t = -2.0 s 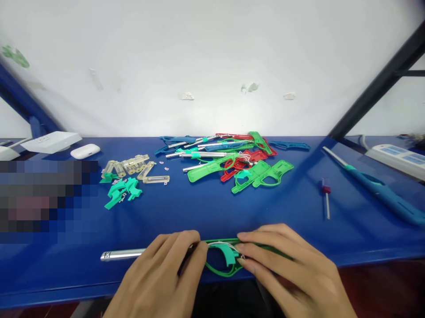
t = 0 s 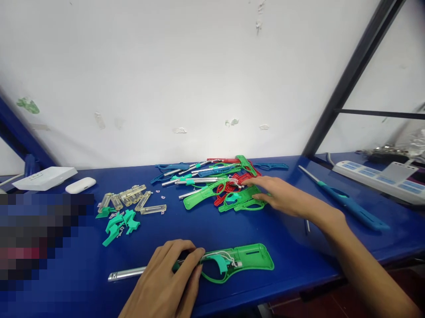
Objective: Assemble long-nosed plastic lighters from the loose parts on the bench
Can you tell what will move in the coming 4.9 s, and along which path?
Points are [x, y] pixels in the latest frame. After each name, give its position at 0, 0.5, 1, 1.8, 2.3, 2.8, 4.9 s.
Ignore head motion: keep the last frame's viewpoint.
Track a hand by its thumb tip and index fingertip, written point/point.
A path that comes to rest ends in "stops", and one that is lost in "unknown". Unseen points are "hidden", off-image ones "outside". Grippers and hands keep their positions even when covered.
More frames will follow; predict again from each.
green casing cover with teal switch: [243, 196] [240, 196] [239, 241] [245, 241] [249, 223] [245, 228] [249, 226]
hollow green casing half: [255, 202] [268, 210] stops
left hand: [195, 264]/[206, 251] [194, 267]/[206, 251] [189, 269]/[197, 236] [186, 258]/[197, 237] [160, 243]/[174, 231] [154, 207]/[157, 209] [228, 219]/[226, 235]
right hand: [255, 195]/[240, 185] [254, 187]/[251, 190] [277, 228]/[263, 230] [260, 246]/[252, 229] [255, 233]/[251, 219] [262, 226]/[255, 221] unknown

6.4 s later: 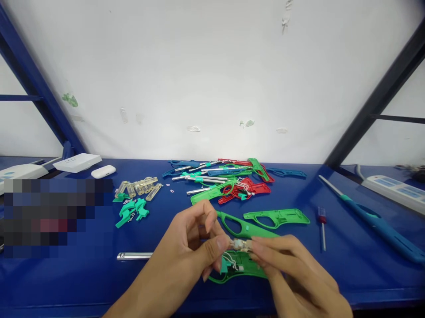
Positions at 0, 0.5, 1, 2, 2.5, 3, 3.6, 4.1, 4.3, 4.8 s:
green lighter body with metal nozzle: [220, 260] [220, 260] [220, 260] [220, 262] [244, 263] [237, 259] [230, 256] [226, 254] stops
clear plastic fuel tank: [251, 247] [246, 254] [246, 251] [256, 254] [269, 258] [264, 252] [258, 246] [254, 245] stops
left hand: [245, 244]/[210, 236] [239, 253]/[202, 244] [242, 249]/[207, 241] [218, 242]/[222, 257] [231, 246]/[237, 260] [233, 256]/[238, 273] [230, 239]/[240, 248] stops
right hand: [257, 255]/[250, 250] [250, 266]/[244, 263] [253, 261]/[246, 260] [261, 252]/[247, 250] [263, 253]/[250, 260] [262, 255]/[246, 253] [262, 244]/[246, 236] [261, 244]/[246, 240] stops

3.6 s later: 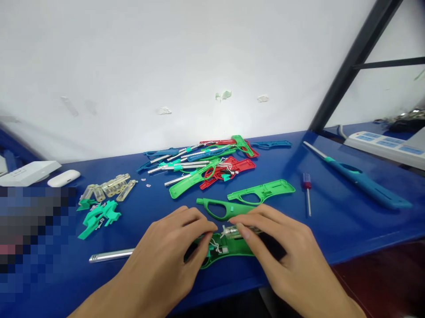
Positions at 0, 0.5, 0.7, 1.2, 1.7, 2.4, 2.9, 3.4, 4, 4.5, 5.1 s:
green lighter body with metal nozzle: [209, 247] [204, 247] [204, 248] [204, 248] [204, 247] [202, 247] [201, 250] stops
clear plastic fuel tank: [239, 231] [235, 230] [235, 230] [234, 230] [234, 230] [232, 232] [230, 235] [230, 236] [231, 232] [230, 234] [228, 236]
left hand: [208, 229]/[221, 235] [208, 232]/[219, 235] [209, 232]/[220, 235] [208, 231]/[219, 237] [209, 232]/[219, 236] [208, 233]/[215, 241] [207, 240]/[214, 247] [206, 239]/[214, 248] [208, 237]/[217, 242] [207, 237]/[216, 247] [207, 238]/[215, 246]
right hand: [243, 227]/[226, 222] [241, 228]/[226, 227] [241, 228]/[227, 227] [239, 229]/[226, 227] [239, 229]/[226, 227] [239, 230]/[225, 229] [241, 234]/[224, 231] [245, 234]/[223, 233] [242, 231]/[226, 228] [246, 232]/[225, 232] [247, 237]/[224, 234]

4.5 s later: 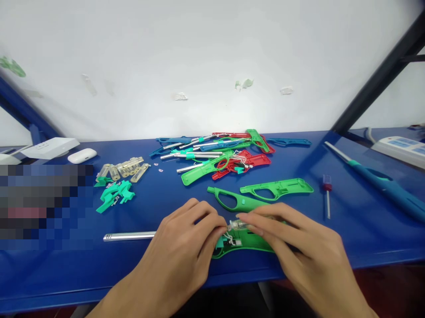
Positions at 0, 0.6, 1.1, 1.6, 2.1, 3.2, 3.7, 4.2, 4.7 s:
left hand: [220, 224]/[229, 235] [219, 225]/[227, 234] [219, 222]/[226, 230] [219, 222]/[224, 232] [220, 219]/[225, 229] [217, 220]/[223, 234] [220, 237]/[231, 225] [218, 247]/[228, 242] [217, 245]/[229, 241]
right hand: [261, 224]/[239, 221] [262, 229]/[239, 223] [256, 225]/[241, 221] [260, 227]/[237, 220] [256, 225]/[238, 223] [258, 229]/[236, 222] [253, 223]/[239, 220] stops

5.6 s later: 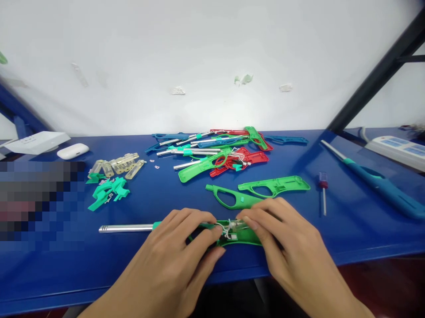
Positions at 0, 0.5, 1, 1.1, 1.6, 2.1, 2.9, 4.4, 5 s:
left hand: [217, 245]/[228, 238] [221, 245]/[229, 239] [219, 241]/[232, 230] [218, 243]/[230, 237] [221, 243]/[232, 234] [220, 244]/[230, 232] [217, 242]/[231, 236] [215, 245]/[231, 242] [206, 243]/[227, 221]
right hand: [251, 222]/[238, 225] [250, 225]/[237, 226] [249, 222]/[238, 216] [249, 221]/[238, 217] [249, 222]/[237, 220] [248, 222]/[237, 224] [246, 224]/[235, 223] [249, 223]/[240, 229] [236, 204]/[228, 193]

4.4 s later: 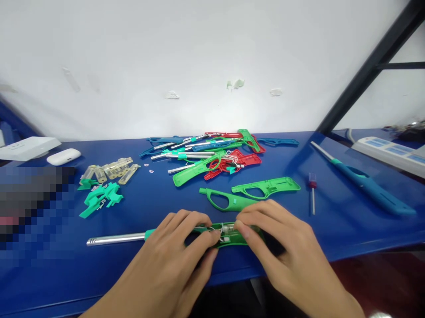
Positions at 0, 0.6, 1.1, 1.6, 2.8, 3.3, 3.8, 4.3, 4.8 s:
green lighter body with metal nozzle: [201, 232] [193, 236] [187, 236] [188, 234] [180, 237] [184, 236] [179, 238] stops
green casing cover with teal switch: [236, 201] [238, 202] [234, 200] [233, 202] [226, 255] [224, 249] [222, 244] [220, 238] [221, 236]
left hand: [208, 248]/[224, 245] [200, 247]/[219, 225] [165, 234]/[177, 212] [153, 236]/[169, 230] [160, 240]/[172, 214] [163, 248]/[180, 218] [155, 245]/[172, 227] [158, 243]/[173, 228] [158, 244]/[174, 230]
right hand: [241, 225]/[233, 231] [230, 207]/[222, 196] [232, 206]/[226, 197] [237, 204]/[232, 201] [247, 245]/[216, 228] unknown

